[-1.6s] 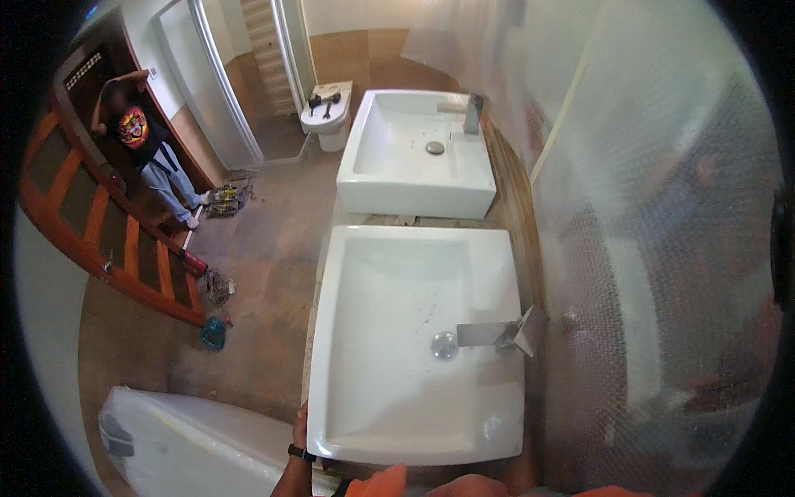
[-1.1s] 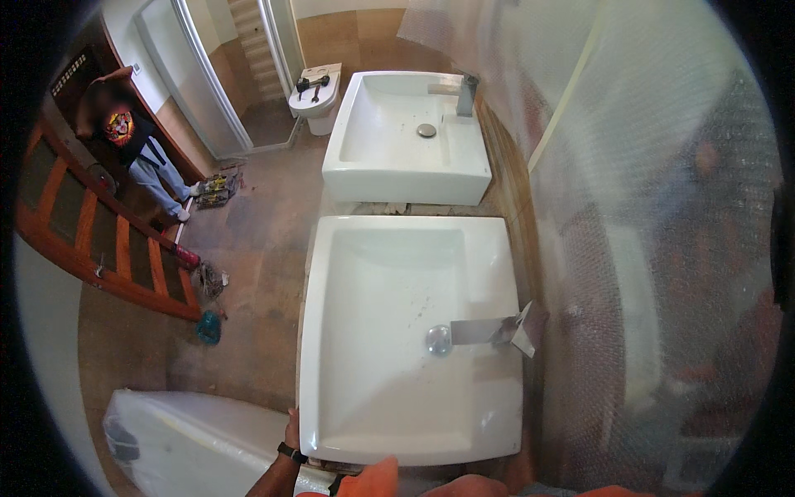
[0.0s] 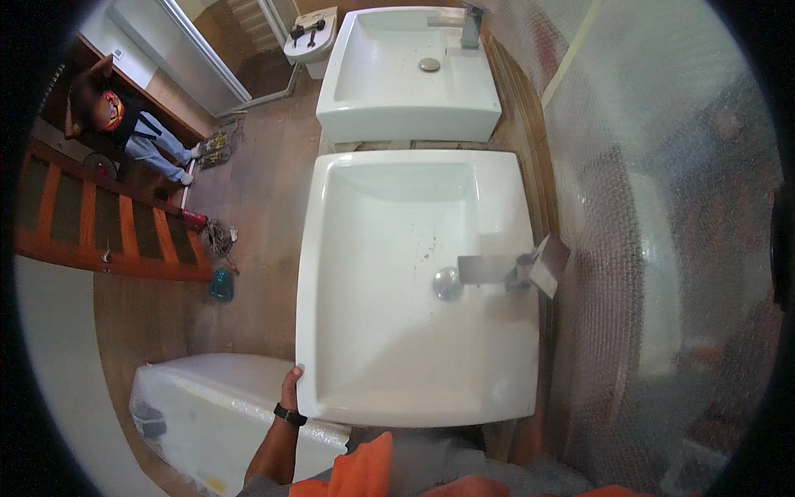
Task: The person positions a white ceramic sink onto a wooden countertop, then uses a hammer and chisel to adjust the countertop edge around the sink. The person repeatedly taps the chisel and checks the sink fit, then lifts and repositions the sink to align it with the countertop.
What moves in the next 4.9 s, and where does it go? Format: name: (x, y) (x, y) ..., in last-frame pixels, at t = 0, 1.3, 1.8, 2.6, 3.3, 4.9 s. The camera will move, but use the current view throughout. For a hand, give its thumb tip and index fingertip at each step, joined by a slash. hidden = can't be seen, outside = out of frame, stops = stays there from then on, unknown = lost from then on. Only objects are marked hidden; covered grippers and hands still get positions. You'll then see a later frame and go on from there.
wooden-handled hammer: hidden hidden hidden hidden (403, 434) (214, 308)
thin metal chisel with dark handle: hidden hidden hidden hidden (495, 418) outside
left hand: (296, 367)/(314, 362) (295, 368)/(312, 359) (295, 368)/(309, 359) (306, 390)/(310, 393) (375, 423)/(380, 408) (240, 317)/(245, 318)

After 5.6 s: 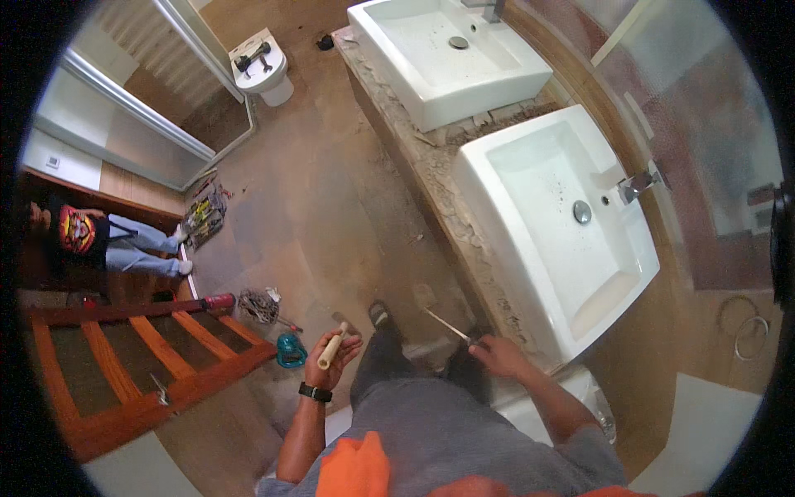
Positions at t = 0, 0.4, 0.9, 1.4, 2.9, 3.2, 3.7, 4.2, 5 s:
wooden-handled hammer: (335, 344) (308, 294) (300, 181) (385, 36) (430, 40) stops
thin metal chisel with dark handle: (455, 331) (410, 284) (401, 205) (413, 172) (426, 252) (433, 246) (434, 247) (429, 247) (437, 244)
left hand: (329, 334)/(337, 326) (308, 302)/(314, 306) (280, 214)/(282, 224) (355, 46)/(350, 42) (446, 120)/(483, 118) (481, 152)/(504, 129) (496, 168)/(490, 159) (489, 168)/(487, 160) (481, 177)/(477, 167)
right hand: (472, 344)/(481, 344) (418, 303)/(431, 303) (406, 225)/(417, 230) (413, 187)/(425, 199) (407, 255)/(409, 266) (413, 255)/(417, 265) (417, 252)/(419, 262) (415, 250)/(416, 259) (435, 236)/(435, 247)

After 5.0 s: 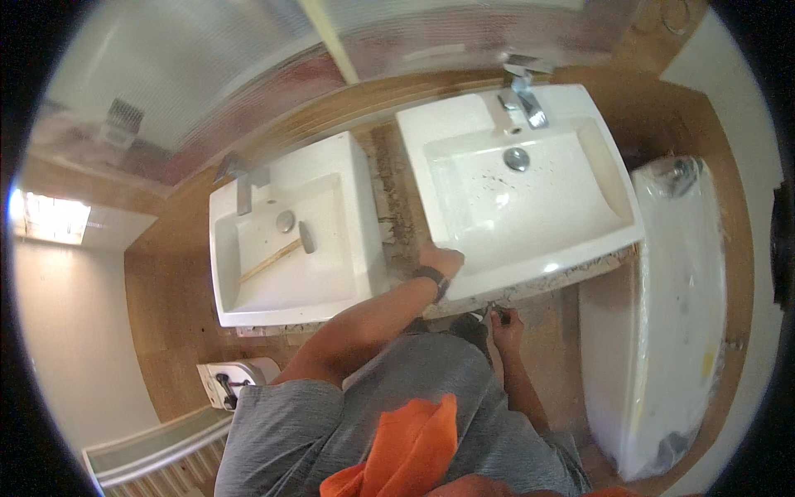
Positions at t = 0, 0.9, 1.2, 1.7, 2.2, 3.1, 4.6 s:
wooden-handled hammer: (276, 257) (276, 257) (276, 257) (276, 257) (288, 244) (461, 426) hidden
thin metal chisel with dark handle: (499, 312) (509, 319) (520, 327) (512, 357) (470, 367) hidden hidden
left hand: (453, 257)/(439, 253) (454, 259)/(441, 254) (468, 256)/(445, 244) (348, 266)/(354, 244) (274, 262)/(270, 253) (425, 424)/(424, 410) (368, 353)/(366, 351)
right hand: (493, 313)/(501, 313) (510, 332)/(517, 332) (525, 346)/(534, 344) (514, 373)/(522, 373) (463, 375)/(473, 375) (446, 413)/(440, 405) (292, 418)/(289, 418)

